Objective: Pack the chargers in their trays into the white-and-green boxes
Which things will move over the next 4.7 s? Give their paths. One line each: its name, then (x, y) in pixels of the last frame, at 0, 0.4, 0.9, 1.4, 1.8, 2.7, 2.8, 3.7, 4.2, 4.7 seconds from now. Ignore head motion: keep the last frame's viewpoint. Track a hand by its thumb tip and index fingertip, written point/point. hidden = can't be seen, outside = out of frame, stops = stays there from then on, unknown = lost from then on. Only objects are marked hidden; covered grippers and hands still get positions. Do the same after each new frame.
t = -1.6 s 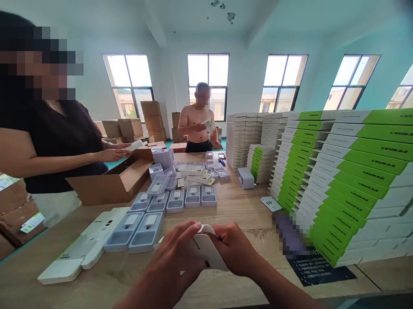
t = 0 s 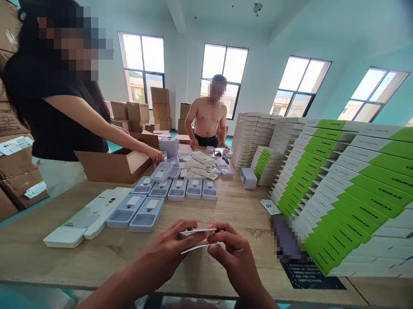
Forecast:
white-and-green retail box: (197, 239) (201, 235) (195, 240) (192, 242) (190, 243) (193, 239) (202, 250) (193, 207) (198, 209) (198, 215)
small white printed card: (270, 207) (270, 207) (270, 207) (270, 207) (270, 207) (270, 207) (270, 207) (265, 204) (230, 202) (196, 212)
left hand: (184, 246)/(206, 238) (184, 244)/(192, 238) (182, 252)/(190, 239) (179, 255)/(188, 243) (177, 254)/(183, 245) (178, 239)/(173, 211) (178, 235)/(184, 215) (192, 210)/(191, 203) (192, 214)/(193, 208) (190, 219)/(193, 209)
right hand: (206, 246)/(204, 243) (209, 233)/(210, 236) (208, 241)/(203, 238) (205, 238)/(202, 239) (202, 236)/(201, 240) (208, 235)/(212, 212) (212, 226)/(216, 212) (261, 198)/(264, 198) (233, 197)/(232, 195) (209, 209)/(201, 209)

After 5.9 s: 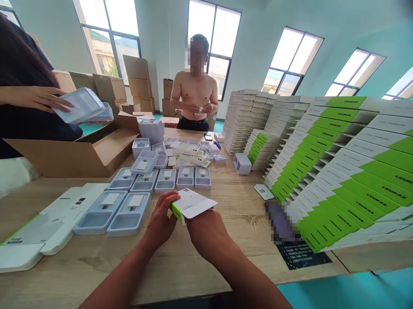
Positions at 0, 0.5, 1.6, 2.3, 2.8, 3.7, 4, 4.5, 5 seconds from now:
white-and-green retail box: (192, 204) (188, 204) (188, 203) (184, 197) (189, 206) (180, 201) (186, 201) (191, 213) (201, 273)
plastic tray with charger: (203, 178) (203, 178) (203, 178) (203, 178) (203, 178) (206, 191) (228, 245) (206, 229) (208, 237)
left hand: (174, 210)/(181, 198) (174, 209)/(179, 197) (177, 210)/(179, 197) (175, 208)/(174, 195) (175, 212)/(177, 200) (173, 208)/(171, 197) (176, 209)/(176, 198) (178, 219)/(182, 207) (183, 296)/(181, 257)
right hand: (191, 219)/(179, 203) (195, 222)/(184, 220) (214, 206)/(209, 209) (202, 228)/(195, 217) unknown

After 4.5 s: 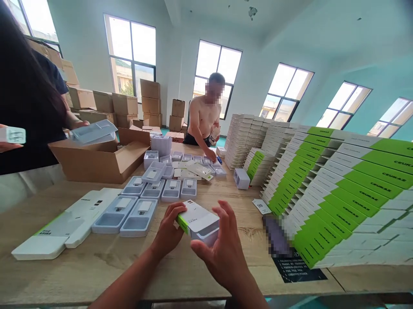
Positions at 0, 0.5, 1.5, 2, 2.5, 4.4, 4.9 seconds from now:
white-and-green retail box: (196, 219) (203, 270) (196, 268) (194, 276) (196, 279) (206, 211) (261, 146)
plastic tray with charger: (208, 231) (210, 240) (195, 262) hidden hidden hidden hidden
left hand: (184, 224)/(188, 212) (188, 286)/(186, 255) (171, 275)/(185, 263) (183, 284)/(186, 280) (185, 275)/(193, 267) (202, 240)/(214, 238) unknown
right hand: (199, 239)/(216, 214) (214, 281)/(232, 238) (212, 278)/(207, 266) (204, 284)/(205, 279) (207, 285)/(206, 276) (220, 234)/(225, 212) (258, 150)/(263, 147)

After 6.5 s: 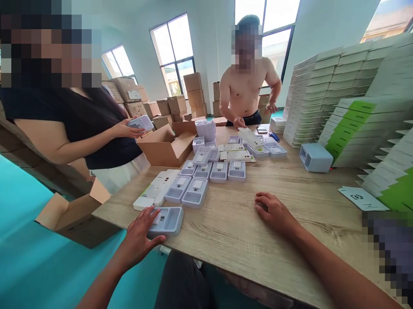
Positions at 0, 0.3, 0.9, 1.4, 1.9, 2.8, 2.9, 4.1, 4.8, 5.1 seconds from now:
plastic tray with charger: (164, 221) (203, 238) (244, 201) (248, 195) stops
white-and-green retail box: (157, 188) (157, 188) (177, 201) (207, 221) (206, 239) (244, 256) (245, 256) (260, 240) (232, 232) (252, 260)
left hand: (162, 234)/(159, 211) (194, 251)/(200, 229) unknown
right hand: (257, 207)/(253, 205) (255, 209)/(251, 206) (249, 217)/(242, 200) (236, 206)/(225, 203) (234, 245)/(237, 257) (262, 233)/(246, 242) (263, 234)/(246, 244) (293, 222)/(246, 215) (246, 231)/(249, 248) (249, 240)/(259, 275)

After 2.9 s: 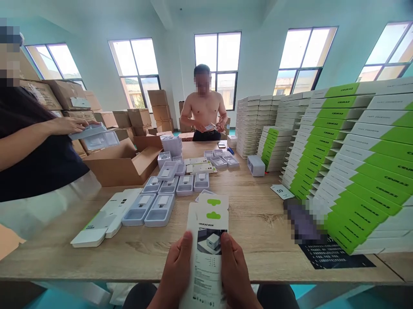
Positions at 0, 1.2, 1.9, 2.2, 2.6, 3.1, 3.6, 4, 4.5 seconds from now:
white-and-green retail box: (208, 253) (216, 232) (196, 233) (211, 249) (212, 249) (203, 243) (201, 239) (197, 241) (198, 241)
left hand: (193, 231)/(204, 244) (186, 257)/(215, 223) (197, 245)/(220, 240) (193, 250)/(209, 238) (191, 251)/(201, 262) (187, 250)/(213, 236) (193, 252)/(202, 250) (191, 254)/(199, 245) (183, 253)/(193, 242)
right hand: (221, 230)/(210, 246) (236, 211)/(207, 217) (207, 231)/(210, 245) (208, 236)/(218, 265) (214, 246)/(218, 260) (220, 259)/(215, 245) (216, 233)/(215, 236) (218, 244)/(213, 241) (212, 244)/(213, 240)

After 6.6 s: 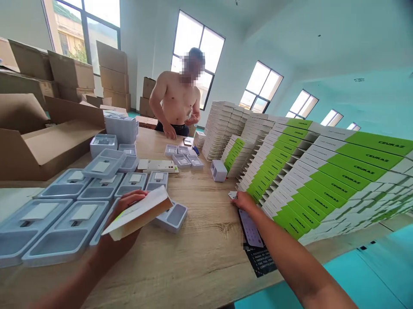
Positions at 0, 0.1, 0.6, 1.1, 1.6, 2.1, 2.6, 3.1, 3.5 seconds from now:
white-and-green retail box: (138, 214) (144, 215) (152, 204) (161, 205) (161, 209) (146, 213) (149, 208) (154, 216) (153, 203)
small white printed card: (234, 197) (233, 196) (219, 191) (197, 222) (163, 214) hidden hidden hidden (174, 225)
left hand: (149, 211)/(144, 198) (150, 215)/(146, 201) (151, 209)/(145, 199) (147, 215)/(147, 203) (144, 220)/(150, 205) (145, 217)/(141, 203) (141, 213)/(138, 202) (135, 217)/(140, 207) (137, 212)/(138, 199)

